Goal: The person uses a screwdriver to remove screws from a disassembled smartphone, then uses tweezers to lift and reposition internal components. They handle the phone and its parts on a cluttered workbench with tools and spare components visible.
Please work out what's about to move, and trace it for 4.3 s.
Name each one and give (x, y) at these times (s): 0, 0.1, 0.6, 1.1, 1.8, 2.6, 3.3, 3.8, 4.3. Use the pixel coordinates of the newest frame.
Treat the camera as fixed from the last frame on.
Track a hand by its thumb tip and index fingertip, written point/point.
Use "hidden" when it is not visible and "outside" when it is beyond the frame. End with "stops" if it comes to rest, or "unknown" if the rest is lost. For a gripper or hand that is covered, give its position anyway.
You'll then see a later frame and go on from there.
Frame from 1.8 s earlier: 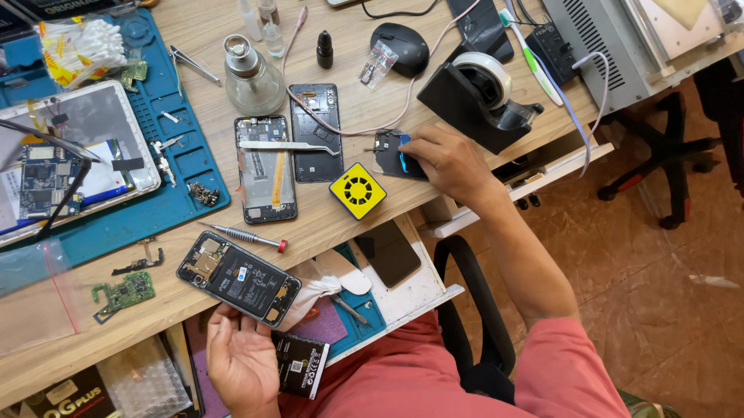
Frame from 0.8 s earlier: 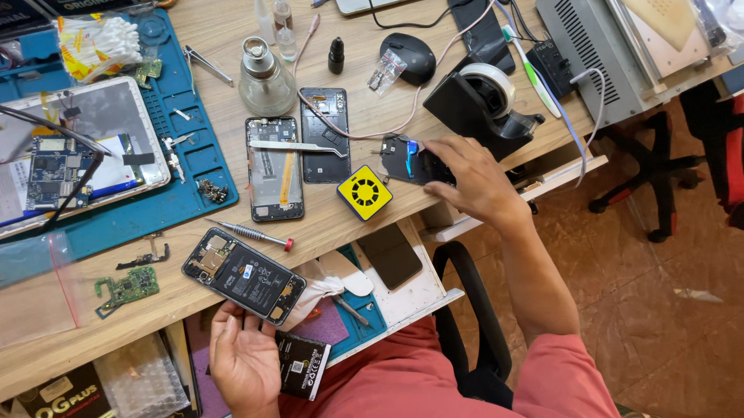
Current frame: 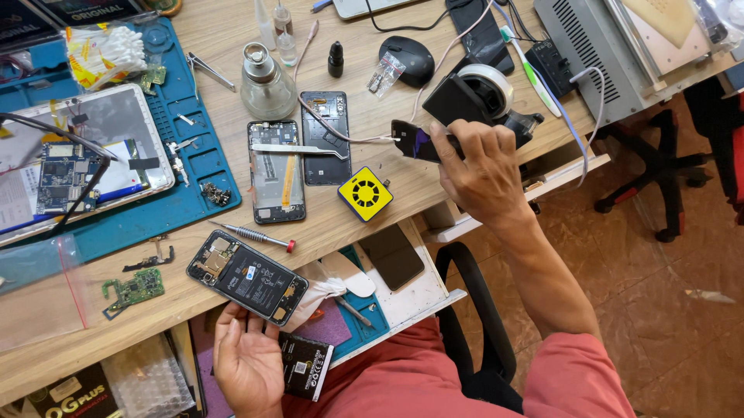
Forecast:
yellow and blue cube with fan grille: (365, 194) (365, 194) (365, 194) (365, 194) (365, 194) (375, 169) (362, 95) stops
left hand: (236, 324)/(236, 304) (235, 324)/(237, 303) (237, 324)/(237, 304) (238, 326)/(238, 305) (247, 327)/(245, 299) (249, 327)/(247, 298) (252, 327)/(249, 295) (262, 327)/(257, 292) (238, 349)/(214, 320)
right hand: (454, 149)/(434, 124) (453, 149)/(432, 126) (439, 159)/(438, 120) (418, 198)/(390, 184) (410, 208)/(396, 196) (372, 192)/(390, 147) (374, 125)/(372, 106) (389, 206)/(377, 200) (373, 174)/(377, 173)

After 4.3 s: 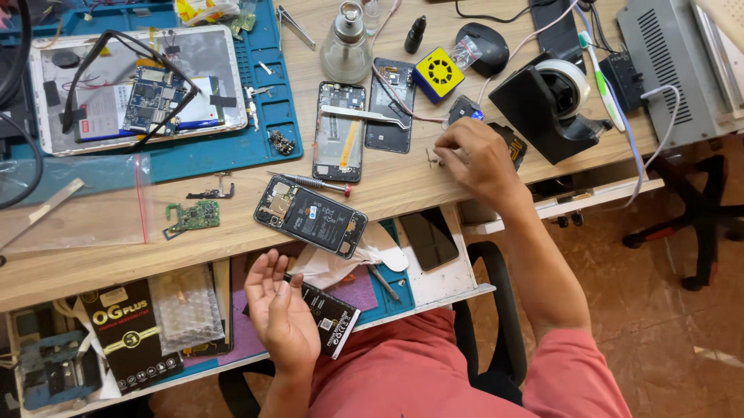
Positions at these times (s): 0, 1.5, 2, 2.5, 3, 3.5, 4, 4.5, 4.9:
silver screwdriver with red cap: (312, 182) (302, 182) (305, 177) (292, 210) (302, 205) (294, 181) (302, 182) (314, 198) (291, 217)
left hand: (283, 288)/(264, 258) (206, 241)/(223, 252) (217, 234)/(229, 240) (246, 209)/(257, 211) (257, 210)/(265, 212) (233, 198)/(243, 202) (192, 207)/(247, 199) (255, 256)/(255, 245) (282, 265)/(264, 237)
right hand: (438, 149)/(442, 148) (318, 191)/(314, 176) (297, 176)/(305, 167) (300, 215)/(284, 210) (311, 208)/(294, 205) (293, 184)/(307, 169) (304, 183)/(316, 165) (314, 204)/(323, 179) (292, 226)/(274, 209)

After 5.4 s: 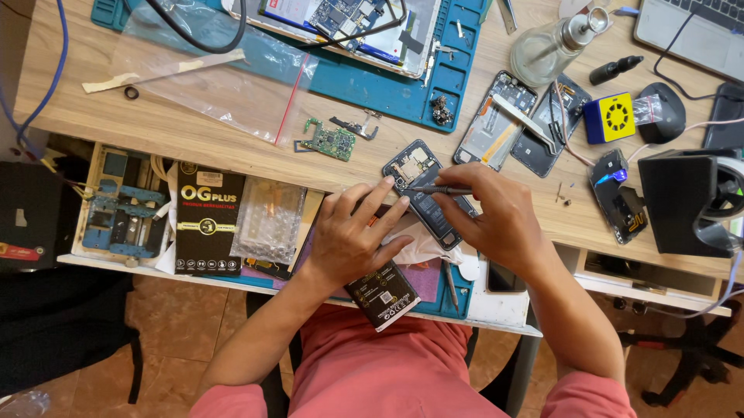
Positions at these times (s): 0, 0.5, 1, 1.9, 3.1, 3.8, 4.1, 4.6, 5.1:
opened smartphone with exposed battery: (429, 194) (429, 194) (429, 194) (429, 194) (429, 194) (429, 194) (429, 194) (423, 212) (452, 258)
silver screwdriver with red cap: (448, 190) (442, 190) (421, 185) (422, 182) (458, 141) (405, 128) (412, 133) stops
left hand: (412, 235)/(408, 198) (413, 235)/(407, 199) (411, 238)/(406, 200) (412, 237)/(407, 201) (416, 244)/(411, 203) (416, 245)/(410, 206) (415, 244)/(408, 210) (423, 233)/(427, 222) (475, 255)/(488, 260)
right hand: (442, 197)/(436, 176) (438, 195)/(430, 180) (408, 190)/(433, 192) (430, 184)/(424, 181) (465, 151)/(462, 143) (424, 153)/(425, 138) (429, 259)/(441, 210) (445, 261)/(434, 243) (565, 242)/(554, 202)

